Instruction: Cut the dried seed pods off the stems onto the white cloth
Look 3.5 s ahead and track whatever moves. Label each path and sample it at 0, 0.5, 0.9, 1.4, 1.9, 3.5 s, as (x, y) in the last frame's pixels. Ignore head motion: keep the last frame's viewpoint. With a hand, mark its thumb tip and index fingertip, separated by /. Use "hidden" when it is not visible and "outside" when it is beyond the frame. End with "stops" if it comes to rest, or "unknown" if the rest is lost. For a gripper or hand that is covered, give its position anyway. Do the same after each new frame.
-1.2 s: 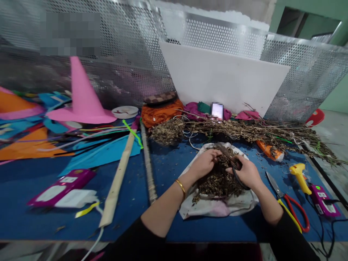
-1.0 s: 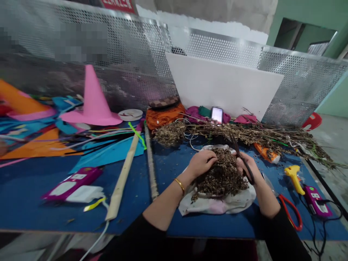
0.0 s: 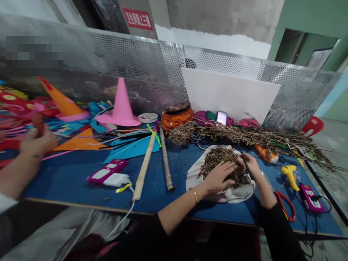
black-handled scissors: (245, 164) (247, 173) (245, 175) (251, 178) stops
left hand: (233, 181)/(236, 166) (214, 163)/(216, 162) (213, 163)/(215, 164) (213, 163)/(213, 164) (212, 162)/(212, 162) (269, 162)/(273, 162)
right hand: (238, 161)/(240, 159) (247, 180)/(251, 175) (246, 182)/(250, 177) (290, 154)/(290, 153) (291, 154)/(291, 151) (303, 146)/(301, 146)

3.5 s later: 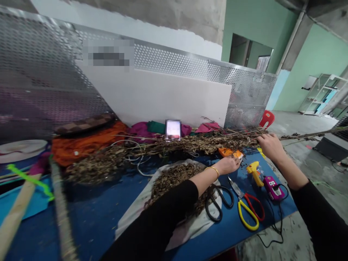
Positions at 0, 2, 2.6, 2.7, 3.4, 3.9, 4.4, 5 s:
red and yellow scissors: (244, 201) (244, 201) (244, 201) (244, 201) (244, 201) (243, 199) (244, 195) (233, 182)
thin dried stem: (283, 137) (278, 160) stops
left hand: (236, 165)/(240, 163) (184, 189)/(183, 180) (183, 197)/(185, 188) (182, 197)/(185, 191) (172, 185)/(176, 191) (172, 186)/(174, 189) (172, 186)/(176, 187) (179, 187)/(179, 183)
right hand: (261, 142)/(260, 142) (239, 203)/(234, 196) (190, 198)/(183, 186) (190, 197)/(181, 188) (200, 204)/(200, 192) (253, 208)/(249, 194) (252, 205)/(251, 187) (235, 188)/(236, 178)

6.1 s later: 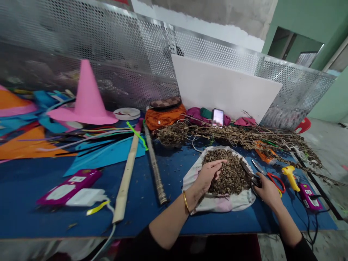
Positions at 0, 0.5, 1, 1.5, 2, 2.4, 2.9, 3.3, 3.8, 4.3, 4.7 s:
black-handled scissors: (253, 178) (250, 162) (246, 157) (243, 160) (246, 162) (246, 162) (248, 160) (246, 162) stops
left hand: (224, 164)/(227, 162) (223, 164)/(224, 160) (222, 165)/(221, 162) (224, 167)/(221, 166) (223, 168)/(221, 165) (226, 170)/(222, 168) (222, 166)/(219, 163) (224, 168)/(220, 165) (224, 171)/(219, 166) stops
right hand: (257, 185)/(256, 173) (241, 178)/(242, 165) (237, 185)/(238, 171) (238, 184)/(235, 171) (241, 185)/(235, 173) (234, 185)/(236, 177) (234, 184)/(236, 171) (234, 185)/(235, 176) stops

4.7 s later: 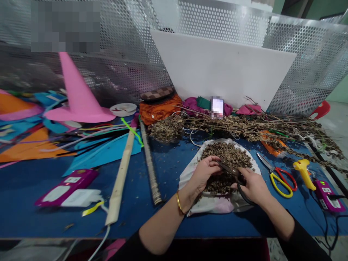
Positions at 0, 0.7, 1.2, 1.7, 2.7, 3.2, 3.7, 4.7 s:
left hand: (224, 169)/(220, 161) (220, 161)/(215, 157) (223, 165)/(221, 162) (224, 166)/(221, 163) (224, 166)/(217, 159) (222, 165)/(218, 160) (221, 165)/(216, 158) (218, 160)/(214, 157)

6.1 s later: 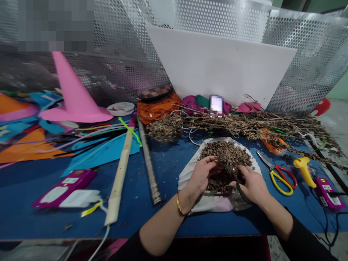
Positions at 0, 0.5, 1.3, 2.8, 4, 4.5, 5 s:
bunch of dried stems with seed pods: (239, 125) (239, 125) (239, 125) (239, 125) (268, 126) (265, 127) (263, 127)
thin dried stem: (318, 159) (318, 159) (318, 159) (342, 162) hidden hidden hidden
left hand: (221, 163)/(219, 161) (217, 158)/(216, 155) (220, 160)/(224, 156) (212, 152)/(210, 148) (228, 120)/(234, 120) (219, 126)/(226, 127) (219, 121)/(214, 123)
right hand: (233, 181)/(237, 169) (234, 179)/(239, 166) (236, 179)/(240, 164) (300, 149)/(296, 148) (335, 142)/(321, 138) outside/(333, 141) (345, 144)/(331, 140)

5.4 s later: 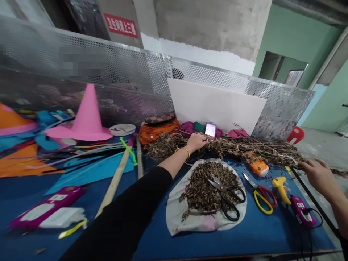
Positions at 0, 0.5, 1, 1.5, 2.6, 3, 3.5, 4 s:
bunch of dried stems with seed pods: (242, 149) (243, 152) (244, 153) (245, 154) (188, 153) (166, 149) (160, 147) (159, 146)
left hand: (209, 142)/(204, 144) (210, 144)/(205, 145) (210, 145)/(206, 146) (209, 147)/(207, 148) (213, 161)/(211, 156) (192, 152)/(189, 147) (183, 147)/(178, 143) (178, 148)/(175, 144)
right hand: (307, 168)/(298, 166) (313, 177)/(304, 173) (333, 182)/(319, 175) (336, 185)/(321, 177) (219, 167)/(213, 158) (277, 166)/(276, 162) (274, 158)/(273, 161) unknown

